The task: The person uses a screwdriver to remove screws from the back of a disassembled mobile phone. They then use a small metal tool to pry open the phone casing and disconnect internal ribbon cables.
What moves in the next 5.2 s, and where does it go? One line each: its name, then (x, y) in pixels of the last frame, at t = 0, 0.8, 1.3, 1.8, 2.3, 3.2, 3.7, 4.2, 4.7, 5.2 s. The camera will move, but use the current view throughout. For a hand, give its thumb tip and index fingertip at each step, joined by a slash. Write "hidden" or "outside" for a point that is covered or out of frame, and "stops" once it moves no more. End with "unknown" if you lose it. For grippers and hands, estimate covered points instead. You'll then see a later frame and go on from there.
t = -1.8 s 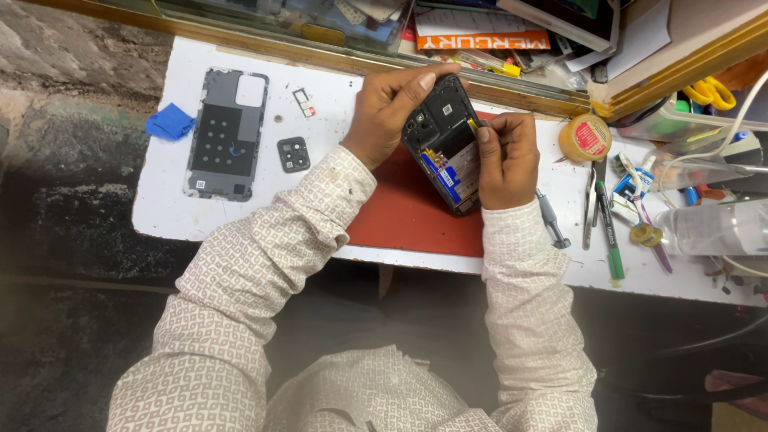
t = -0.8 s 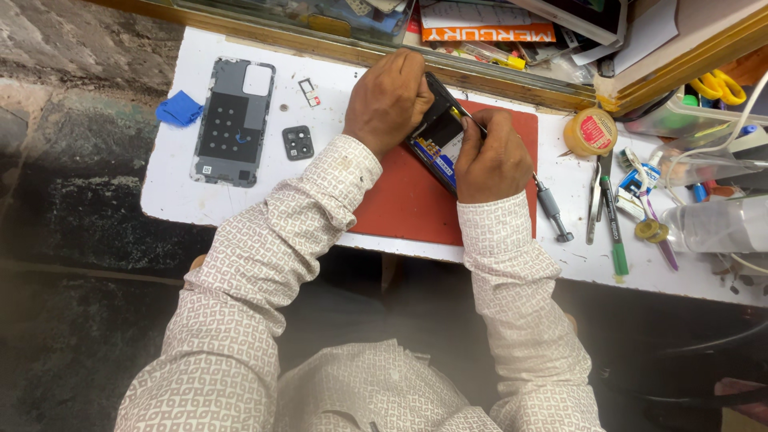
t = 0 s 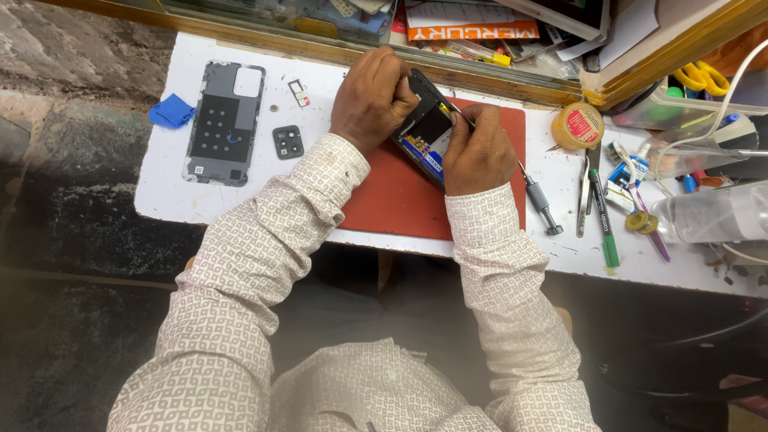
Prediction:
opened black smartphone with exposed battery: (432, 131) (434, 132) (437, 128) (445, 128) (443, 134) (446, 132) stops
small metal pry tool: (464, 118) (466, 120) (471, 117) (488, 121) (481, 125) (477, 128) (478, 124) (487, 126) (485, 127) (477, 123)
left hand: (410, 77)/(399, 76) (398, 84)/(393, 80) (389, 76)/(388, 74) (342, 129)/(333, 151) (411, 101)/(402, 86) (414, 86)/(409, 79) (417, 91)/(415, 82) (397, 90)/(389, 88) (414, 82)/(412, 78) (415, 92)/(416, 79)
right hand: (457, 111)/(468, 117) (458, 112)/(469, 119) (464, 110)/(474, 118) (479, 109)/(488, 117) (475, 114)/(485, 122) (471, 119)/(479, 124) (472, 118)/(481, 124) (479, 114)/(487, 125) (476, 115)/(485, 123) (473, 117)/(482, 124)

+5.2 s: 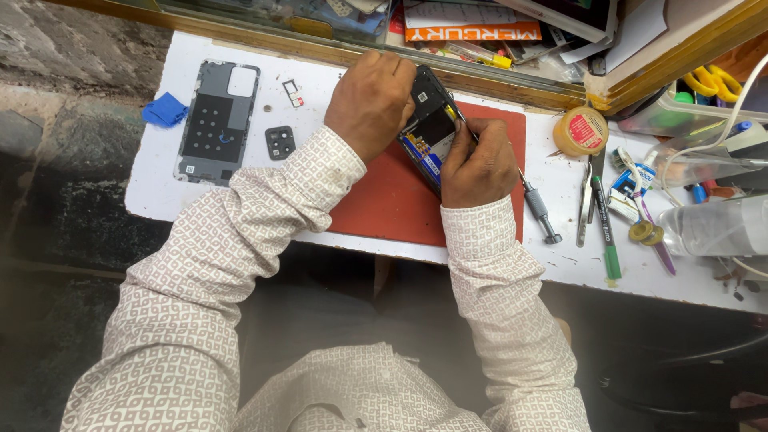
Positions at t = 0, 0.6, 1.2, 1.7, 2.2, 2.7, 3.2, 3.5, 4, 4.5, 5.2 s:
left hand: (404, 94)/(405, 80) (406, 101)/(406, 84) (401, 94)/(399, 86) (397, 94)/(387, 93) (384, 104)/(375, 104) (385, 108)/(374, 107) (361, 119)/(354, 122) (346, 133)/(336, 135) (287, 149)/(278, 150) (377, 98)/(378, 95) (393, 102)/(382, 107)

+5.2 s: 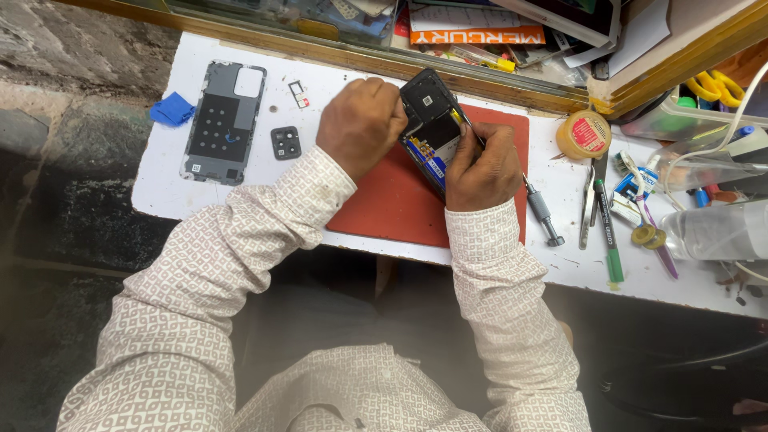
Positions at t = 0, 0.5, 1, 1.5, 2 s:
opened black smartphone with exposed battery: (439, 134) (443, 134) (426, 143) (408, 161) (411, 185)
left hand: (398, 103)/(388, 107) (391, 106)/(386, 109) (413, 101)/(405, 68) (387, 112)/(392, 114) (407, 156)/(380, 157)

